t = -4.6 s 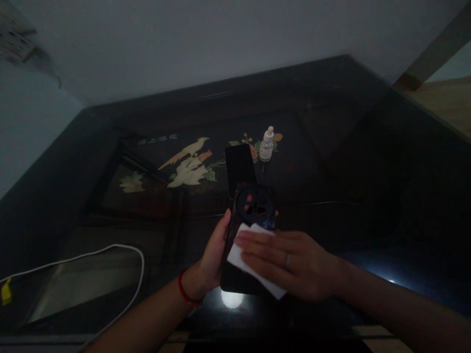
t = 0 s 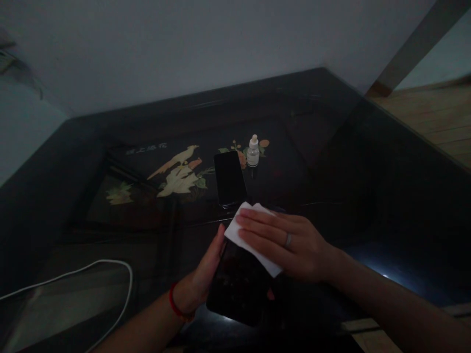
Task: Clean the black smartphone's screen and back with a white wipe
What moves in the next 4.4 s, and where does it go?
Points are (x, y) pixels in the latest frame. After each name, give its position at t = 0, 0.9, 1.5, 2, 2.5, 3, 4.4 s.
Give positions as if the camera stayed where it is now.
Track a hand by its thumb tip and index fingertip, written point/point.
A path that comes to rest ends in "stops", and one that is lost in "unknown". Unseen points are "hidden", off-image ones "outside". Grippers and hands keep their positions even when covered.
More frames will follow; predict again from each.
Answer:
black phone case: (241, 270) hidden hidden (233, 246) (232, 245) (245, 262) (183, 184)
white wipe: (253, 236) (253, 233) (251, 236) (275, 207) (264, 217) (299, 185) (268, 187)
right hand: (263, 250)/(243, 234) (263, 245)/(241, 226) (261, 242)/(244, 226) (271, 231)/(253, 210) (266, 235)/(251, 215) (299, 190)/(284, 180) (266, 180)/(262, 179)

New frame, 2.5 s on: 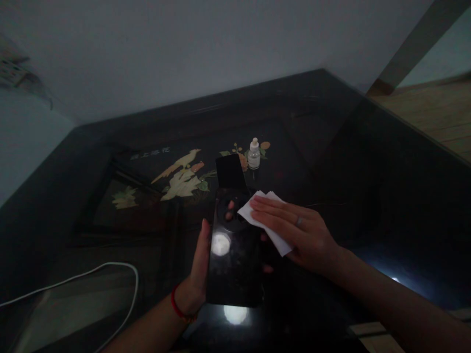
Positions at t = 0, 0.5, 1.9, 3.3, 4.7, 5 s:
black phone case: (235, 247) (248, 264) (186, 188) stops
dark smartphone: (231, 175) (231, 175) (231, 172) (245, 256) (240, 245) (240, 245)
white wipe: (266, 219) (300, 187) (270, 188) (270, 205) (270, 199) (269, 207)
left hand: (212, 217)/(251, 220) (238, 244)/(259, 234) (230, 176)/(219, 173) (227, 233)/(254, 224) (213, 221)/(232, 210) (211, 219)/(234, 209)
right hand: (269, 237)/(254, 217) (300, 191)/(285, 181) (268, 182)/(264, 181) (274, 214)/(254, 197) (276, 216)/(253, 200) (278, 216)/(254, 197)

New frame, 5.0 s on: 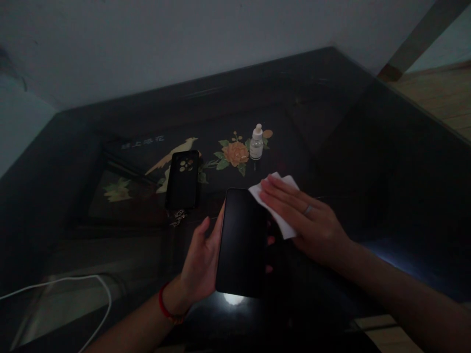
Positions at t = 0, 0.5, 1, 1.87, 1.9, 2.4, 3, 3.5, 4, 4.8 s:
dark smartphone: (242, 242) (249, 237) (245, 242) (237, 237) (237, 237) (232, 231) (233, 241) (235, 242) (241, 244) (251, 267)
white wipe: (276, 202) (237, 278) (247, 240) (253, 237) (249, 257) (249, 298) (267, 209) (264, 214) (245, 254) (269, 205)
left hand: (211, 215)/(234, 203) (215, 217)/(243, 207) (211, 214)/(236, 203) (206, 212)/(227, 199) (205, 211)/(228, 199) (202, 208)/(228, 195) (206, 213)/(230, 198) (210, 214)/(226, 199) (213, 216)/(233, 201) (228, 232)/(254, 217)
right hand: (285, 212)/(259, 192) (249, 285)/(224, 267) (251, 276)/(227, 258) (258, 256)/(238, 240) (258, 269)/(236, 254) (261, 293)/(237, 281) (267, 239)/(250, 218) (264, 240)/(246, 221) (259, 249)/(239, 234) (274, 201)/(255, 197)

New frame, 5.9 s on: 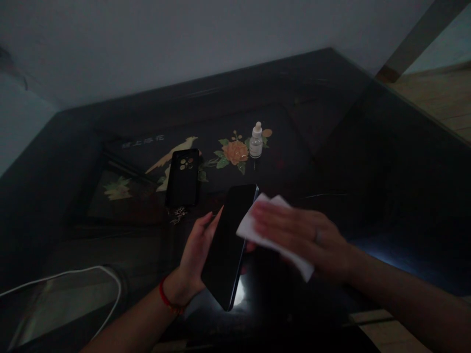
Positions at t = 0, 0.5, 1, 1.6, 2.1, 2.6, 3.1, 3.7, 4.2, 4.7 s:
dark smartphone: (230, 244) (230, 247) (228, 242) (227, 236) (226, 232) (225, 224) (224, 207) (215, 148) (217, 147) (222, 164)
white wipe: (272, 230) (255, 237) (248, 245) (245, 252) (281, 216) (235, 280) (298, 178) hidden (226, 216) hidden
left hand: (217, 214)/(232, 211) (217, 216)/(234, 212) (219, 216)/(230, 216) (219, 214)/(227, 218) (217, 211)/(228, 215) (215, 213)/(228, 224) (193, 191)/(227, 171) (178, 138)/(218, 121) (181, 138)/(219, 110) (170, 139)/(228, 106)
right hand: (283, 244)/(257, 224) (265, 256)/(239, 239) (266, 262)/(235, 244) (260, 268)/(230, 248) (280, 237)/(266, 207) (251, 306)/(217, 292) (313, 166)/(293, 168) unknown

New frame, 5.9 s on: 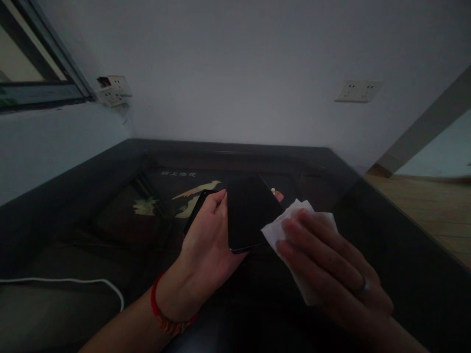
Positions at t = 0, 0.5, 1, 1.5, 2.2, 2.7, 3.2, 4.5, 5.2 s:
dark smartphone: (252, 213) (261, 223) (284, 231) (286, 250) (287, 253) (274, 237) (262, 223) hidden (270, 251)
white wipe: hidden (316, 245) (266, 286) (321, 197) (280, 204) (287, 206) (290, 204) (296, 208) (280, 213)
left hand: (234, 193)/(268, 181) (246, 192)/(275, 185) (262, 202)/(289, 202) (271, 206)/(305, 217) (265, 213)/(310, 231) (257, 204)/(293, 212) (248, 199)/(277, 204) unknown

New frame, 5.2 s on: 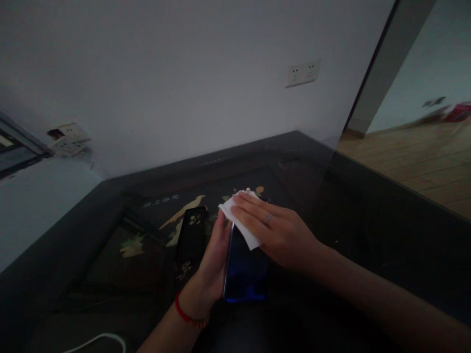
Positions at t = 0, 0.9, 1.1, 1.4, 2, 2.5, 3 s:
dark smartphone: (247, 255) (231, 231) (219, 226) (218, 227) (237, 233) (224, 227) (223, 226)
white wipe: (242, 217) (223, 270) (237, 305) (235, 239) (226, 251) (251, 222) (258, 209)
left hand: (229, 211)/(255, 204) (195, 203)/(241, 193) (182, 199)/(225, 185) (178, 199)/(225, 187) (203, 209)/(247, 199) (193, 200)/(231, 190) (191, 200)/(228, 189)
right hand: (251, 225)/(233, 209) (229, 284)/(211, 265) (241, 311)/(217, 294) (252, 247)/(224, 230) (238, 262)/(215, 242) (255, 215)/(236, 218) (263, 201)/(248, 204)

